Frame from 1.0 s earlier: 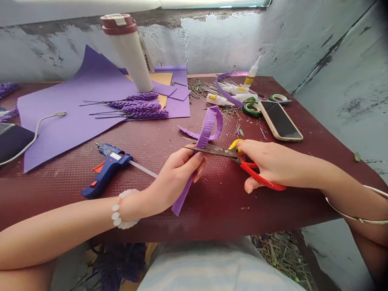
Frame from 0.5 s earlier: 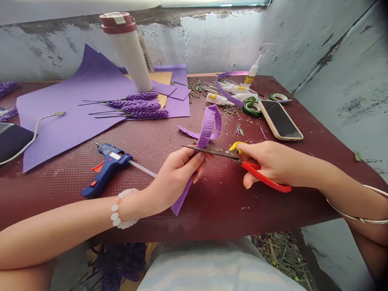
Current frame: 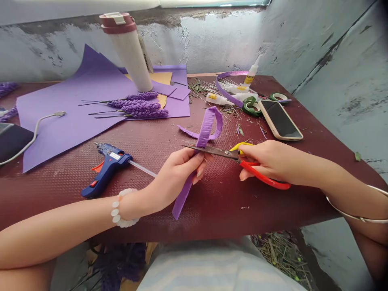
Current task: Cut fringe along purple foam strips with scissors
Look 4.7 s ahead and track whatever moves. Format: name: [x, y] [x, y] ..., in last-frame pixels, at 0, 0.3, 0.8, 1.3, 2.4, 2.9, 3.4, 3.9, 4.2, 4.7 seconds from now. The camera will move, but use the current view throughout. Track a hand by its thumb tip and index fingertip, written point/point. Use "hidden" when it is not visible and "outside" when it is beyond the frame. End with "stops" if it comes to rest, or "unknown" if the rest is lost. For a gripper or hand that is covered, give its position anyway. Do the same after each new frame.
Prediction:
left hand: [215, 154]/[209, 163] [214, 147]/[213, 164] [225, 150]/[215, 168] [221, 148]/[207, 165] [218, 150]/[198, 176] [225, 152]/[199, 171] [228, 151]/[199, 171] [224, 150]/[208, 172] [233, 152]/[219, 170] [230, 153]/[216, 167]
right hand: [233, 168]/[247, 165] [239, 181]/[254, 176] [239, 184]/[255, 178] [238, 186]/[249, 166] [225, 196]/[242, 162] [226, 190]/[238, 164] [225, 181]/[245, 161] [239, 184]/[250, 173] [243, 196]/[250, 173] [239, 184]/[252, 175]

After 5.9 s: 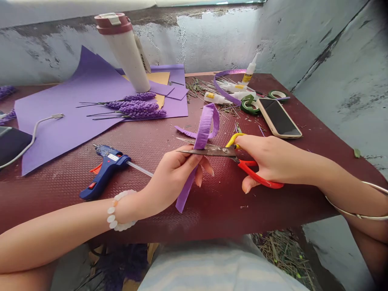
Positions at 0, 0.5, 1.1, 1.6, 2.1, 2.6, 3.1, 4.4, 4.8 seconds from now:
red and yellow handled scissors: [235, 153] [237, 155] [239, 156] [239, 158] [240, 159] [239, 158] [236, 154] [241, 156] [242, 160]
left hand: [214, 151]/[206, 169] [216, 152]/[205, 170] [216, 154]/[206, 171] [223, 144]/[212, 165] [228, 147]/[214, 169] [222, 147]/[214, 166] [218, 145]/[200, 164] [221, 149]/[205, 168] [226, 149]/[214, 168]
right hand: [226, 192]/[235, 159] [225, 180]/[243, 160] [231, 171]/[248, 162] [237, 190]/[248, 174] [237, 186]/[253, 171] [235, 182]/[254, 172] [230, 186]/[237, 159] [237, 177]/[251, 174] [241, 196]/[252, 175]

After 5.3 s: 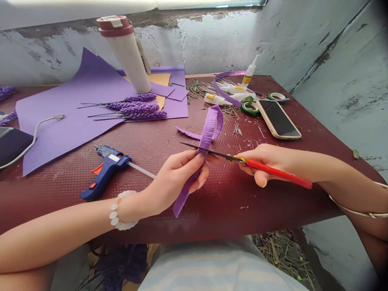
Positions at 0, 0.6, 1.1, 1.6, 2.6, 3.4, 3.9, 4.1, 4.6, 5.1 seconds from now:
left hand: [224, 149]/[214, 165] [219, 144]/[200, 169] [214, 149]/[199, 173] [219, 146]/[200, 174] [224, 147]/[211, 165] [222, 149]/[213, 170] [216, 150]/[213, 170] [218, 151]/[213, 169] [218, 151]/[214, 169] [228, 151]/[217, 171]
right hand: [242, 185]/[258, 174] [232, 189]/[236, 163] [228, 183]/[243, 165] [223, 173]/[243, 160] [238, 182]/[258, 175] [242, 188]/[256, 175] [237, 187]/[255, 176] [238, 188]/[257, 174] [237, 186]/[256, 176] [241, 195]/[249, 173]

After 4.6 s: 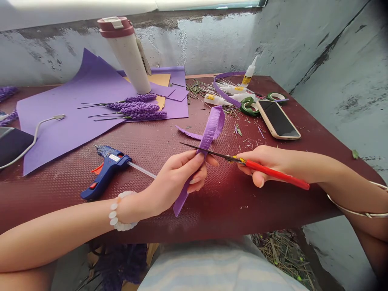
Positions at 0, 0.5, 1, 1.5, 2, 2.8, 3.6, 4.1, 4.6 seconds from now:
fringed purple foam strip: [208, 136] [210, 136] [209, 136] [207, 136] [198, 134] [196, 133] [202, 137] stops
left hand: [218, 151]/[214, 169] [228, 150]/[217, 170] [222, 150]/[216, 170] [223, 150]/[214, 168] [215, 147]/[198, 162] [213, 143]/[200, 159] [221, 151]/[209, 168] [215, 153]/[202, 174] [212, 154]/[201, 177]
right hand: [237, 186]/[255, 176] [240, 195]/[248, 173] [236, 186]/[253, 178] [237, 193]/[246, 173] [235, 190]/[240, 160] [237, 188]/[243, 164] [226, 183]/[241, 162] [232, 166]/[240, 161] [243, 165]/[244, 165]

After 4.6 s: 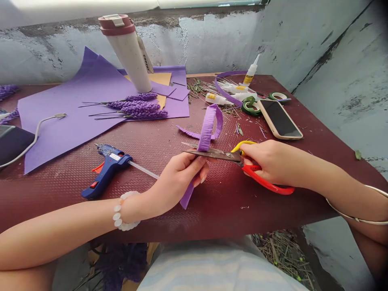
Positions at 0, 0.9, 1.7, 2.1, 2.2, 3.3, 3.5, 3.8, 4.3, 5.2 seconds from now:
left hand: [213, 154]/[202, 177] [226, 149]/[217, 169] [225, 149]/[217, 168] [223, 150]/[217, 169] [223, 150]/[216, 169] [213, 150]/[201, 170] [219, 150]/[207, 167] [219, 148]/[214, 168] [223, 147]/[213, 169] [221, 142]/[202, 164]
right hand: [244, 165]/[246, 165] [244, 197]/[257, 176] [237, 187]/[252, 181] [237, 186]/[255, 179] [237, 187]/[255, 177] [228, 174]/[245, 165] [232, 175]/[247, 169] [242, 190]/[256, 177] [235, 183]/[252, 180] [233, 191]/[239, 163]

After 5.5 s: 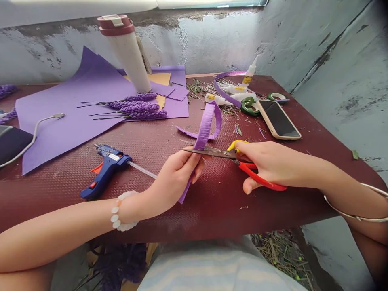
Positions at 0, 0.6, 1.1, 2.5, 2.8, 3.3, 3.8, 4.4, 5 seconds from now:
left hand: [218, 143]/[202, 166] [214, 146]/[200, 170] [224, 150]/[214, 171] [216, 146]/[202, 161] [223, 146]/[203, 167] [214, 149]/[200, 172] [220, 147]/[207, 166] [228, 148]/[215, 168] [223, 151]/[213, 166]
right hand: [228, 191]/[240, 163] [228, 173]/[245, 165] [241, 201]/[252, 175] [236, 193]/[241, 166] [226, 191]/[238, 161] [226, 176]/[243, 165] [237, 183]/[254, 176] [234, 190]/[249, 178] [234, 183]/[248, 175]

